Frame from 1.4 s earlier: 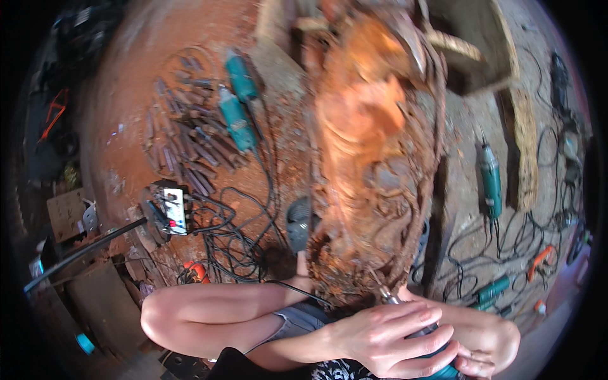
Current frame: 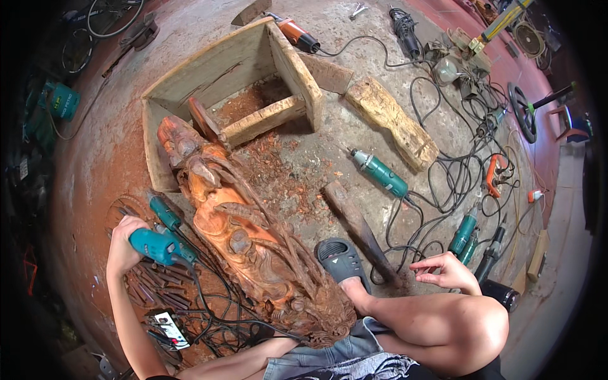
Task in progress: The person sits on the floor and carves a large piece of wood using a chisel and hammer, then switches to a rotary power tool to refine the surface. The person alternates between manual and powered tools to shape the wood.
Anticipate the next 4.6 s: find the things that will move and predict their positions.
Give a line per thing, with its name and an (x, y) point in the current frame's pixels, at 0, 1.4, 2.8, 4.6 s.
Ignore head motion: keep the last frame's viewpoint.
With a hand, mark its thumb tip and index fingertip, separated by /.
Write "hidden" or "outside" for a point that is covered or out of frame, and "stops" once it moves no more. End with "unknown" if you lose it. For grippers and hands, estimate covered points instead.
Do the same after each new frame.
blue-teal rotary grinder: (154, 245) (197, 215) hidden (183, 212)
green rotary grinder: (464, 232) (464, 232) (464, 227) (339, 313)
left hand: (145, 246)/(145, 233) (179, 213)/(184, 212) (152, 267)/(144, 257) (353, 307)/(355, 292)
right hand: (416, 279)/(411, 265) outside/(308, 376) (436, 223)/(448, 228) (418, 351)/(379, 320)

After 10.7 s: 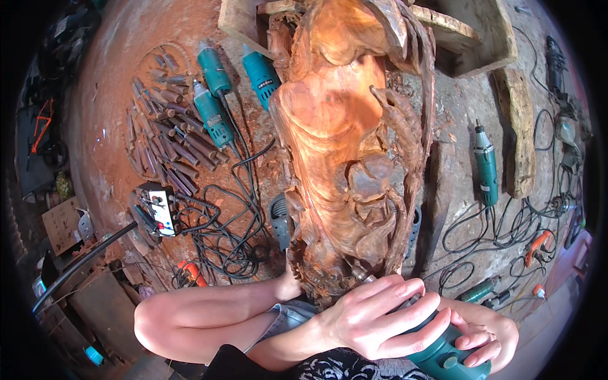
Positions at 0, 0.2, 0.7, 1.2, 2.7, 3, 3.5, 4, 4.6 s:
green rotary grinder: (432, 344) (428, 344) (424, 346) (419, 351) (401, 360) (400, 360) (399, 360) (401, 360) (387, 366)
left hand: (425, 327)/(444, 311) (418, 331)/(439, 314) (417, 329)/(437, 316) (419, 339)/(442, 325) (416, 349)/(428, 357) (412, 349)/(423, 359) (406, 355)/(418, 355) (405, 358)/(419, 357) (401, 360)/(412, 360)
right hand: outside/(481, 370) (440, 379)/(469, 366) (425, 377)/(452, 363) (419, 375)/(442, 361) outside/(432, 371) outside/(426, 372) outside/(421, 366) outside/(430, 367) outside/(423, 371)

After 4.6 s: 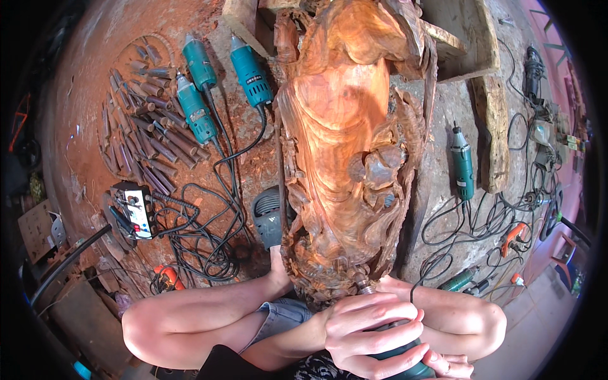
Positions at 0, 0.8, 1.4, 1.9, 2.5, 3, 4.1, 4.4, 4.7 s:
green rotary grinder: (397, 349) (396, 350) (399, 348) (393, 345) (438, 322) (437, 317) (427, 331) (421, 334) (416, 334)
left hand: (412, 340)/(426, 336) (412, 343)/(427, 342) (413, 337)/(429, 338) (409, 337)/(429, 336) (420, 303)/(444, 288) (423, 293)/(443, 286) (423, 319)/(445, 303) (419, 324)/(440, 309) (415, 325)/(439, 311)
right hand: (405, 369)/(433, 348) (406, 370)/(437, 348) (409, 370)/(441, 347) (407, 369)/(443, 342) (443, 366)/(466, 321) (444, 363)/(460, 318) (426, 361)/(461, 325) (419, 356)/(452, 320) (424, 357)/(456, 322)

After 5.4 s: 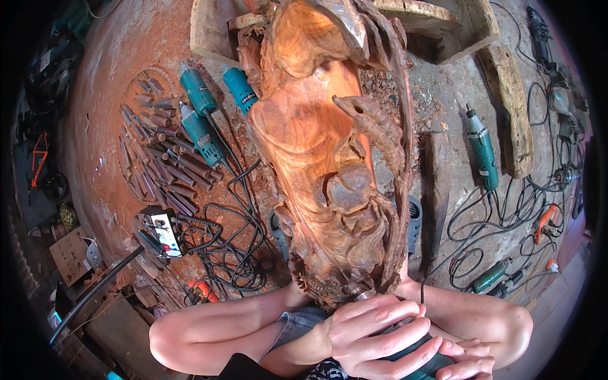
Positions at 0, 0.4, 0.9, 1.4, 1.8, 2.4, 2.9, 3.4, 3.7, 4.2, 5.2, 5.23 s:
green rotary grinder: (413, 350) (447, 336) (451, 330) (454, 329) (454, 332) (455, 334) (445, 340) (444, 344) (447, 342) (451, 342) (517, 347) (539, 316)
left hand: (417, 334)/(437, 333) (436, 325)/(457, 306) (435, 313)/(456, 297) (437, 314)/(460, 296) (434, 315)/(457, 296) (435, 315)/(456, 297) (434, 322)/(454, 303) (438, 327)/(457, 310) (438, 323)/(457, 306) (443, 329)/(463, 306) (480, 341)/(505, 346) (491, 347)/(519, 357)
right hand: (430, 371)/(464, 338) (450, 375)/(485, 339) (455, 377)/(493, 338) (458, 378)/(497, 332) (463, 375)/(497, 330) outside/(496, 337) (451, 375)/(492, 348) (457, 374)/(484, 353) (467, 367)/(486, 349) outside/(494, 354) (464, 354)/(501, 307) (493, 352)/(525, 305)

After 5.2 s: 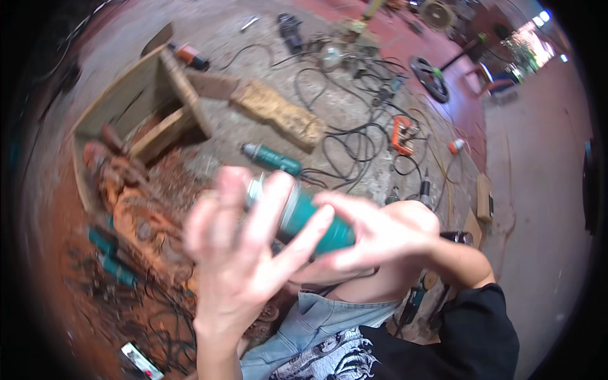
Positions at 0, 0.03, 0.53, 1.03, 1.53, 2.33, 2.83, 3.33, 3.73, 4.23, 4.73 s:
green rotary grinder: (302, 217) (332, 184) (396, 212) (373, 191) hidden hidden hidden hidden (370, 212) hidden hidden
dark wooden club mallet: (271, 213) (271, 213) (271, 213) (271, 213) (271, 213) (298, 195) (279, 209) (277, 235) (287, 215) (278, 197) (195, 226)
wood-handled chisel: hidden hidden hidden hidden hidden hidden hidden (132, 311) (89, 297) (249, 253) (243, 251)
left hand: (265, 243)/(284, 226) (257, 235)/(280, 215) (148, 236)/(136, 216) (98, 268)/(90, 257) (146, 288)/(143, 280) (139, 290)/(135, 285) (137, 296)/(133, 292) (143, 308)/(137, 304) (92, 291)/(89, 288) (298, 245)/(278, 204) (284, 263)/(258, 227)
right hand: (321, 269)/(311, 218) (345, 244)/(335, 196) (383, 211)/(392, 206) (363, 200)/(378, 194) (286, 218)/(289, 202) (309, 203)/(307, 188) (304, 232)/(303, 226) (290, 249)/(288, 238) (308, 246)/(309, 226) (330, 242)/(320, 204) (282, 312)/(243, 304)

